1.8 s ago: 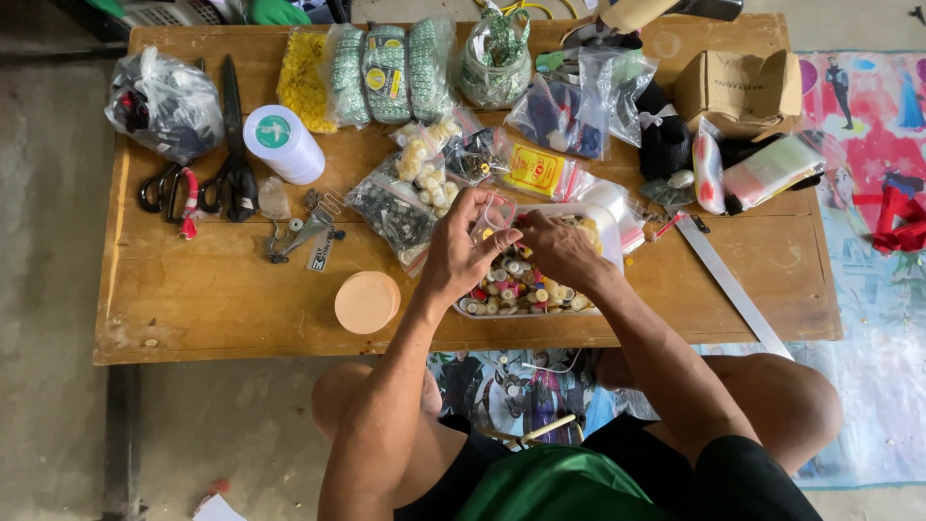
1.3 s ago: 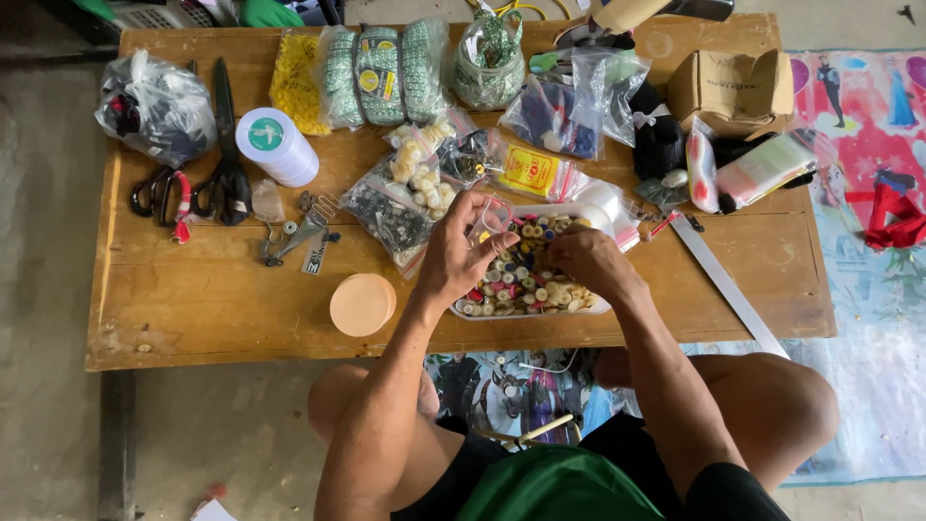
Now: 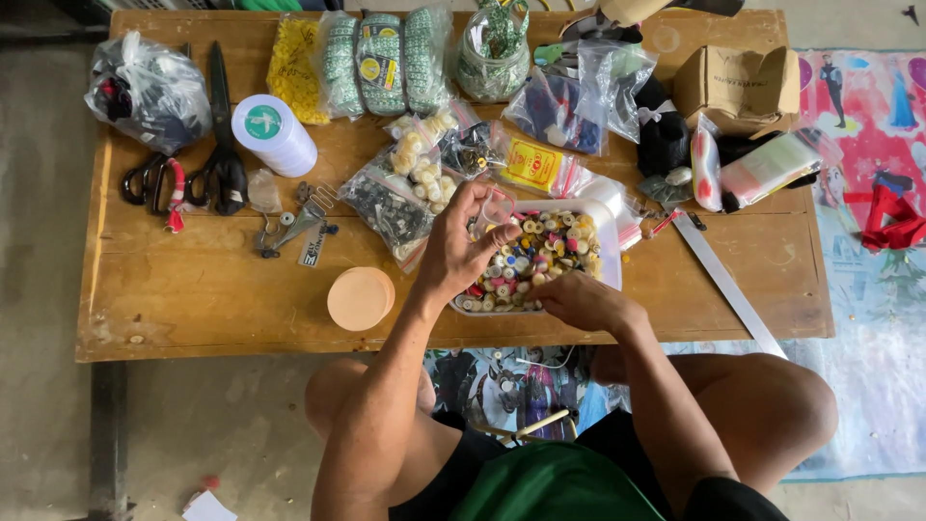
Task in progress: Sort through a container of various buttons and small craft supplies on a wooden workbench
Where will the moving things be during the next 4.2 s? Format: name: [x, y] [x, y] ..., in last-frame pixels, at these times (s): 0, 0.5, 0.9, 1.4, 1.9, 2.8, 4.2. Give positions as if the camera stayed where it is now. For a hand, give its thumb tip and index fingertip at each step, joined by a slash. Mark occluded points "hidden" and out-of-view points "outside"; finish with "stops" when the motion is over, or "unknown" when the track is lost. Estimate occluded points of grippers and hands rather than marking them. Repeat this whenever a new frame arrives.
small clear zip bag with buttons: [492, 213] [489, 216] [496, 215] [495, 215] [493, 217] [494, 216] [540, 234]
left hand: [520, 230]/[501, 201] [516, 232]/[496, 203] [523, 234]/[504, 206] [520, 232]/[502, 203] [521, 235]/[502, 205] [528, 228]/[495, 209] [553, 219]/[554, 223]
right hand: [543, 298]/[526, 302] [552, 248]/[535, 242] [529, 286]/[514, 283] [531, 263]/[518, 264] [559, 238]/[554, 228] [516, 226]/[516, 197] [551, 231]/[552, 224]

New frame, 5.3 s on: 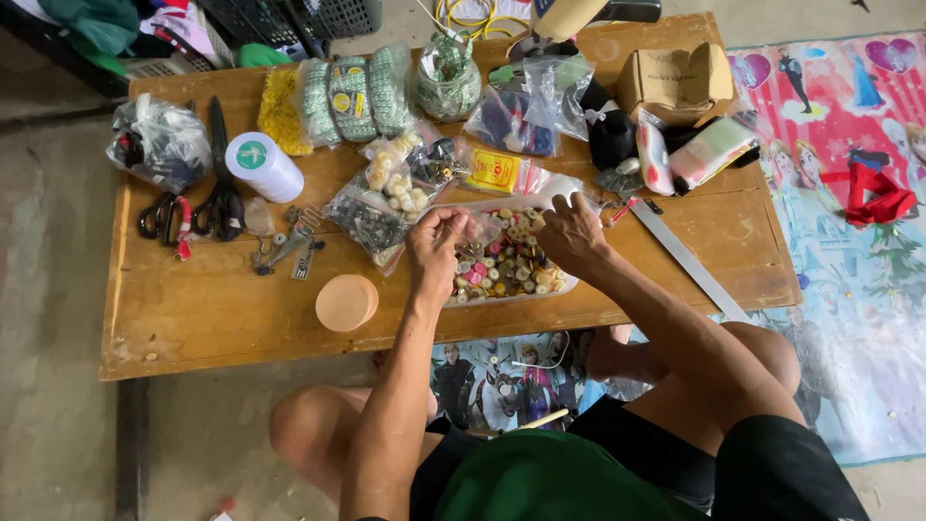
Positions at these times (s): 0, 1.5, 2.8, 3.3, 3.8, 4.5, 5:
small clear zip bag with buttons: [479, 230] [475, 234] [483, 245] [481, 248] [489, 249] [479, 255] [476, 247]
left hand: [463, 216]/[468, 217] [493, 235]/[477, 240] [498, 245]/[494, 234] [480, 232]/[485, 226] [482, 235]/[484, 237] [481, 245]/[481, 251] [479, 233]/[476, 242]
right hand: [549, 238]/[559, 241] [510, 216]/[501, 205] [491, 238]/[483, 238] [497, 232]/[494, 223] [498, 240]/[496, 233] [486, 256]/[484, 245] [484, 250]/[492, 244]

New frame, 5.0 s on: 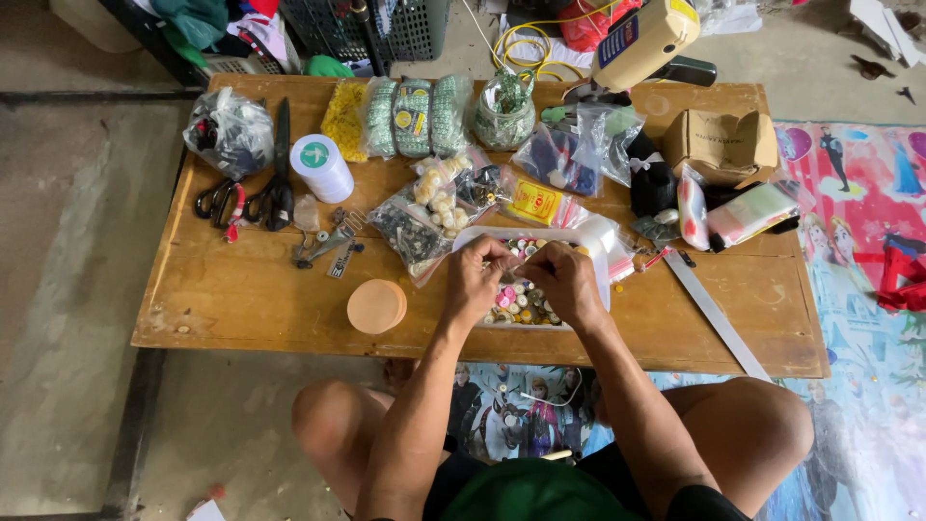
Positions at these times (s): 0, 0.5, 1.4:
small clear zip bag with buttons: [514, 271] [447, 174] [463, 188]
left hand: [520, 258]/[516, 265] [454, 180]/[455, 177] [462, 196]/[468, 187]
right hand: [520, 275]/[529, 270] [601, 246]/[610, 257] [628, 246]/[628, 245]

